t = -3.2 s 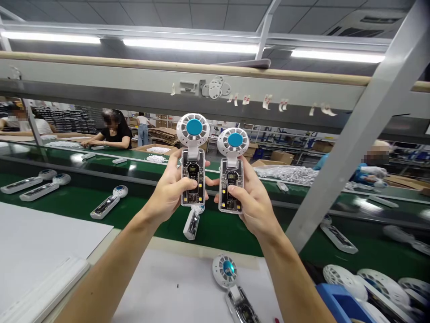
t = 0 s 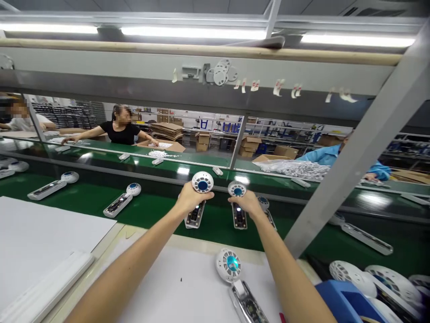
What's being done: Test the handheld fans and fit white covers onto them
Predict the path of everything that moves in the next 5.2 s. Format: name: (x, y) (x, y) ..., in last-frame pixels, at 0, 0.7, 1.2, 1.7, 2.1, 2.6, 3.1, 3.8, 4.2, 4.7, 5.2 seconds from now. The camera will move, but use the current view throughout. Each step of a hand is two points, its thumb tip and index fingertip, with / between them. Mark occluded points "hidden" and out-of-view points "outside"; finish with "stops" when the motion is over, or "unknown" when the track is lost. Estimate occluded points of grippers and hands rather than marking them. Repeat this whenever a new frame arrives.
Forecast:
white handheld fan with blue hub: (198, 199) (185, 206) stops
white handheld fan with blue hub: (239, 205) (208, 214) stops
white handheld fan with amber lights: (208, 220) (174, 213) (160, 195) (187, 171) (197, 165) (196, 163) (202, 164) (204, 166) stops
white handheld fan with blue hub: (266, 212) (252, 211) (251, 192) (258, 169) hidden hidden hidden hidden hidden hidden (267, 165)
left hand: (215, 194)/(208, 190) (189, 197)/(183, 195) (169, 185)/(165, 184) (187, 170)/(186, 159) (205, 171)/(184, 137) (204, 177)/(207, 163) (213, 181)/(210, 159) (213, 190)/(212, 163) (211, 189)/(210, 162) (212, 193)/(211, 162) (215, 186)/(212, 163)
right hand: (230, 192)/(235, 194) (244, 211)/(248, 211) (238, 188)/(237, 192) (242, 178)/(236, 167) (244, 180)/(240, 160) (247, 184)/(246, 151) (244, 186)/(245, 151) (242, 186)/(246, 149) (245, 188)/(246, 148) (244, 194)/(246, 149) (245, 187)/(246, 150)

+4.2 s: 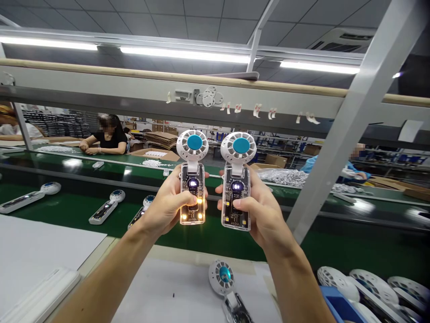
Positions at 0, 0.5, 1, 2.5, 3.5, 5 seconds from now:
white handheld fan with amber lights: (193, 178) (193, 178) (194, 179) (149, 175) (140, 217) (140, 217)
white handheld fan with blue hub: (237, 180) (239, 180) (239, 181) (308, 204) (224, 227) hidden
white handheld fan with blue hub: hidden (248, 234) (248, 234) (248, 234) (177, 210) (209, 192)
left hand: (201, 199)/(201, 175) (202, 204)/(201, 174) (204, 197)/(203, 175) (173, 170)/(165, 171) (179, 211)/(172, 209) (220, 215)/(216, 181)
right hand: (231, 198)/(233, 162) (231, 204)/(233, 162) (231, 197)/(233, 163) (258, 188)/(259, 189) (229, 203)/(232, 201) (220, 188)/(237, 151)

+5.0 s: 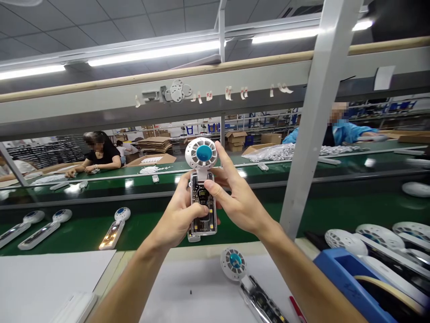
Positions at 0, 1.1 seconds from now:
white handheld fan with blue hub: (202, 187) (194, 182)
left hand: (212, 206)/(204, 174) (202, 199)/(198, 175)
right hand: (206, 181)/(216, 140) (215, 174)/(224, 138)

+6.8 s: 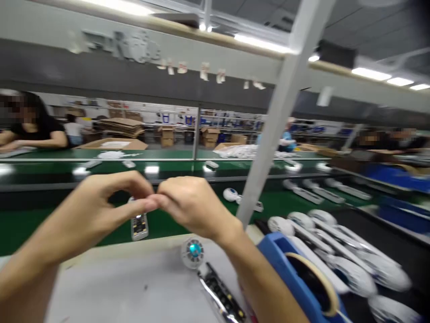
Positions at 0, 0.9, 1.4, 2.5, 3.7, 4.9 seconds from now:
white handheld fan with blue hub: hidden hidden hidden (174, 209) (169, 151) (156, 156)
left hand: (156, 208)/(148, 202) (155, 206)/(151, 208) (156, 210)/(143, 213) (152, 197)/(147, 192) (118, 162)/(116, 192) (115, 163)/(112, 194)
right hand: (144, 201)/(164, 205) (153, 198)/(164, 207) (146, 200)/(165, 202) (167, 177)/(181, 188) (173, 169)/(177, 159) (162, 187)/(166, 146)

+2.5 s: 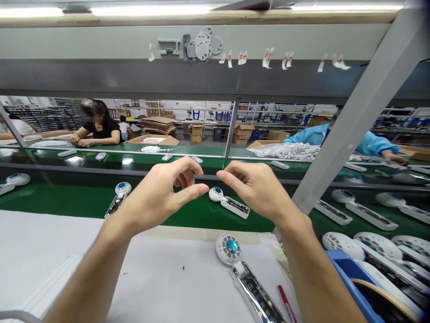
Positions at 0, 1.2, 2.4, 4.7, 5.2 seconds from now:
white handheld fan with blue hub: (228, 203) (224, 146) (217, 150) (134, 154) (176, 201)
white handheld fan with blue hub: (363, 211) (363, 211) (363, 211) (363, 211) (252, 200)
left hand: (208, 188)/(200, 183) (180, 153)/(176, 180) (176, 155)/(172, 182) (169, 151)/(160, 152) (182, 192)/(176, 188)
right hand: (217, 171)/(227, 184) (221, 163)/(223, 154) (217, 180)/(216, 141) (238, 181)/(242, 179) (237, 204)/(241, 203)

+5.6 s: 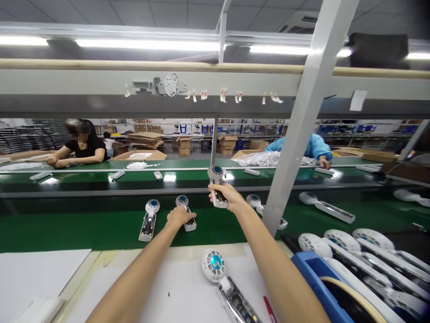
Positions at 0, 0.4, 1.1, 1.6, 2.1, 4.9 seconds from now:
white handheld fan with blue hub: (186, 213) (184, 167) (162, 173) (162, 172) (158, 172) (165, 222)
white handheld fan with blue hub: (218, 187) hidden (190, 171) (188, 172) (192, 171) (212, 210)
left hand: (189, 208)/(185, 208) (175, 179)/(179, 179) (176, 194)/(170, 159) (175, 195)/(170, 160) (174, 195)/(168, 163) (187, 209)/(180, 207)
right hand: (208, 184)/(207, 187) (215, 180)/(213, 167) (201, 191)/(202, 153) (199, 191)/(200, 155) (201, 192)/(201, 156) (212, 204)/(216, 206)

